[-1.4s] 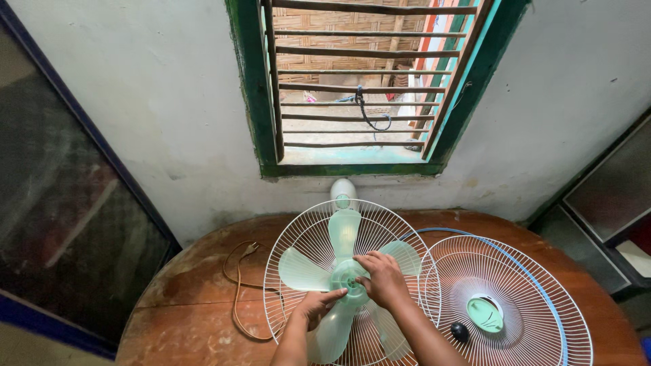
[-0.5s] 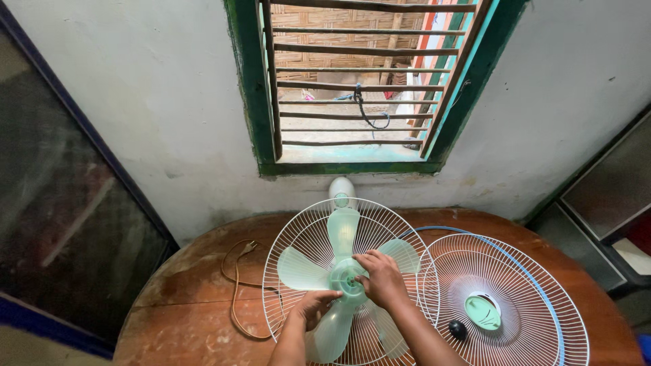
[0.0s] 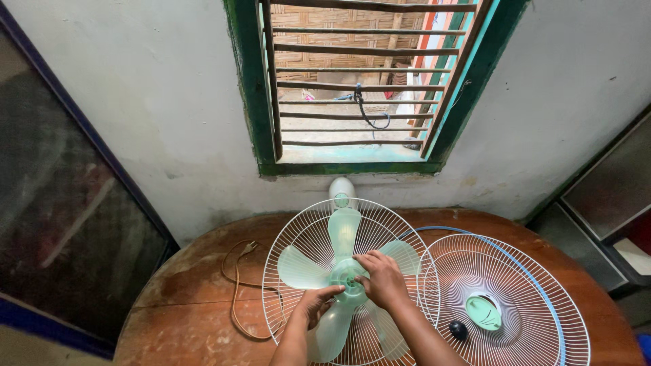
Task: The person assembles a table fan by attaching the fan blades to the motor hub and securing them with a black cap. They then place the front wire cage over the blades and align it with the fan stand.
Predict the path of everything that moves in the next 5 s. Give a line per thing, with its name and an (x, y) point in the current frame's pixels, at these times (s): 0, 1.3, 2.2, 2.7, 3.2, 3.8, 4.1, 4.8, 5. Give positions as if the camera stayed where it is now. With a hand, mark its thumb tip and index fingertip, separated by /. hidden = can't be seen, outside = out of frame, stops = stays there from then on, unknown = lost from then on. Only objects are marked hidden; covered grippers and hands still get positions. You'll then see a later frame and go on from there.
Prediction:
left hand: (343, 288)/(343, 285) (350, 283)/(336, 288) (347, 281)/(335, 292) (346, 278)/(335, 281) (345, 280)/(331, 274) (348, 282)/(327, 255) (346, 281)/(324, 279) (348, 279)/(335, 286) (348, 280)/(335, 287)
right hand: (356, 278)/(355, 256) (355, 280)/(356, 275) (360, 269)/(363, 255) (363, 274)/(371, 266) (358, 268)/(362, 243) (358, 274)/(364, 259) (357, 273)/(364, 263) (358, 274)/(366, 268) (358, 273)/(366, 268)

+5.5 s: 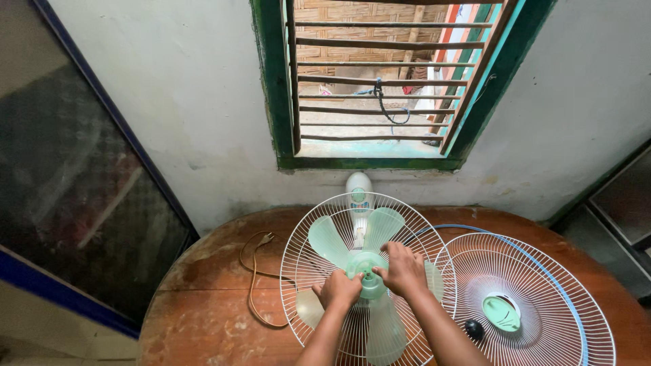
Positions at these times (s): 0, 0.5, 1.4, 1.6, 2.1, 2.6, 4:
left hand: (362, 275)/(348, 282) (363, 273)/(347, 272) (362, 275)/(343, 277) (366, 278)/(348, 284) (366, 278)/(348, 283) (366, 277)/(347, 281) (359, 273)/(337, 273)
right hand: (374, 270)/(385, 247) (374, 272)/(372, 248) (374, 270)/(380, 259) stops

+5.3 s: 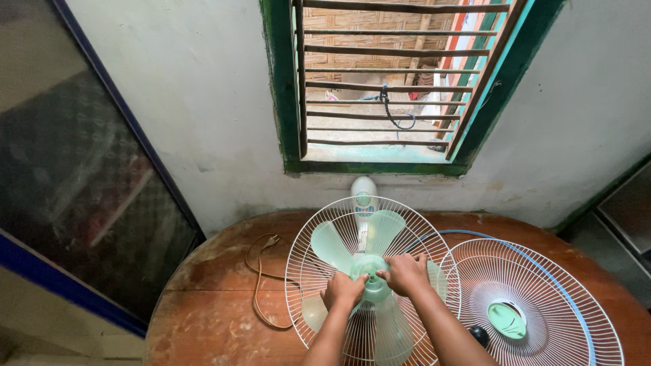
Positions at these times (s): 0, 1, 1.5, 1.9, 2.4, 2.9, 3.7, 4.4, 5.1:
left hand: (367, 276)/(351, 285) (369, 271)/(350, 264) (365, 282)/(345, 273) (364, 278)/(352, 284) (364, 279)/(353, 284) (365, 278)/(353, 285) (364, 275)/(347, 274) (363, 285)/(349, 283) (367, 279)/(351, 282)
right hand: (377, 273)/(384, 266) (377, 272)/(379, 250) (377, 273)/(381, 257) (376, 274)/(382, 262) (376, 275)/(382, 264) (377, 274)/(383, 262) (379, 274)/(374, 250) (376, 277)/(384, 255) (376, 275)/(385, 266)

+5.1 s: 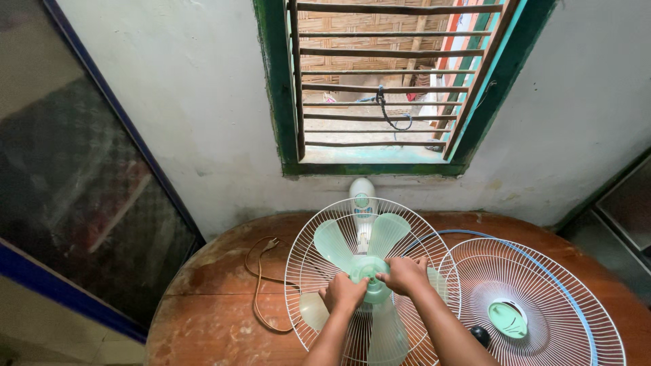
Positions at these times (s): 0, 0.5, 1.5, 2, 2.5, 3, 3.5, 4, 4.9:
left hand: (367, 280)/(352, 283) (368, 281)/(354, 286) (368, 280)/(353, 285) (368, 277)/(351, 276) (369, 274)/(360, 252) (366, 277)/(345, 265) (367, 279)/(353, 282) stops
right hand: (376, 277)/(386, 267) (377, 277)/(385, 269) (377, 276)/(386, 266) (373, 268)/(377, 243) (378, 277)/(386, 262) (376, 277)/(390, 275) (375, 280)/(391, 279) (375, 280)/(390, 275) (377, 272)/(384, 244)

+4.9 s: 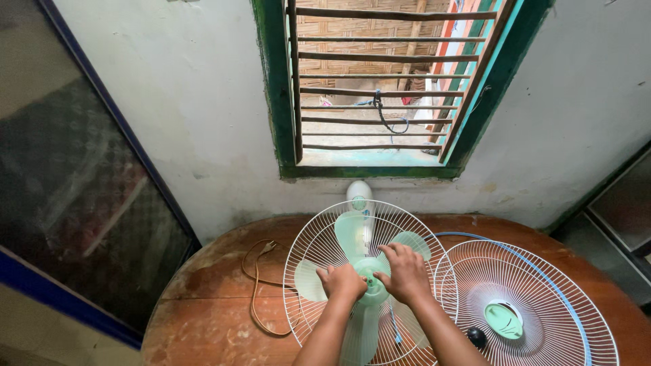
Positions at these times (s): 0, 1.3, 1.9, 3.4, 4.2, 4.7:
left hand: (364, 280)/(349, 281) (367, 281)/(351, 281) (366, 283)/(350, 283) (367, 279)/(353, 261) (367, 282)/(350, 286) (366, 282)/(350, 287)
right hand: (374, 274)/(381, 246) (376, 281)/(387, 281) (376, 282)/(387, 285) (377, 282)/(388, 265) (375, 283)/(385, 275) (374, 282)/(384, 273)

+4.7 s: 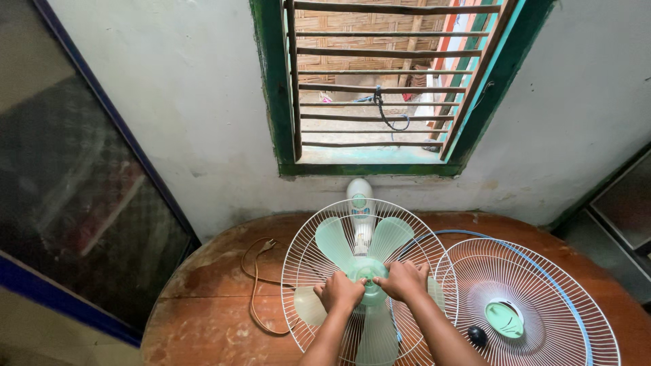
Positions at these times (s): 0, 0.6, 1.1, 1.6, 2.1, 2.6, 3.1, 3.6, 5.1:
pale green five-blade fan propeller: (368, 281) (367, 282) (369, 287) (368, 292) (370, 301) (380, 341) stops
left hand: (365, 281)/(349, 286) (365, 280)/(349, 285) (366, 281)/(350, 286) (365, 278)/(347, 280) (362, 278)/(341, 269) (362, 261)/(349, 251) (357, 245)/(352, 236) (359, 244)/(355, 236) (394, 249)/(390, 239)
right hand: (373, 281)/(383, 272) (374, 280)/(385, 271) (375, 281)/(385, 271) (373, 279)/(386, 265) (377, 276)/(389, 261) (380, 261)/(391, 250) (378, 252)/(386, 235) (379, 251)/(389, 235) (409, 255)/(418, 242)

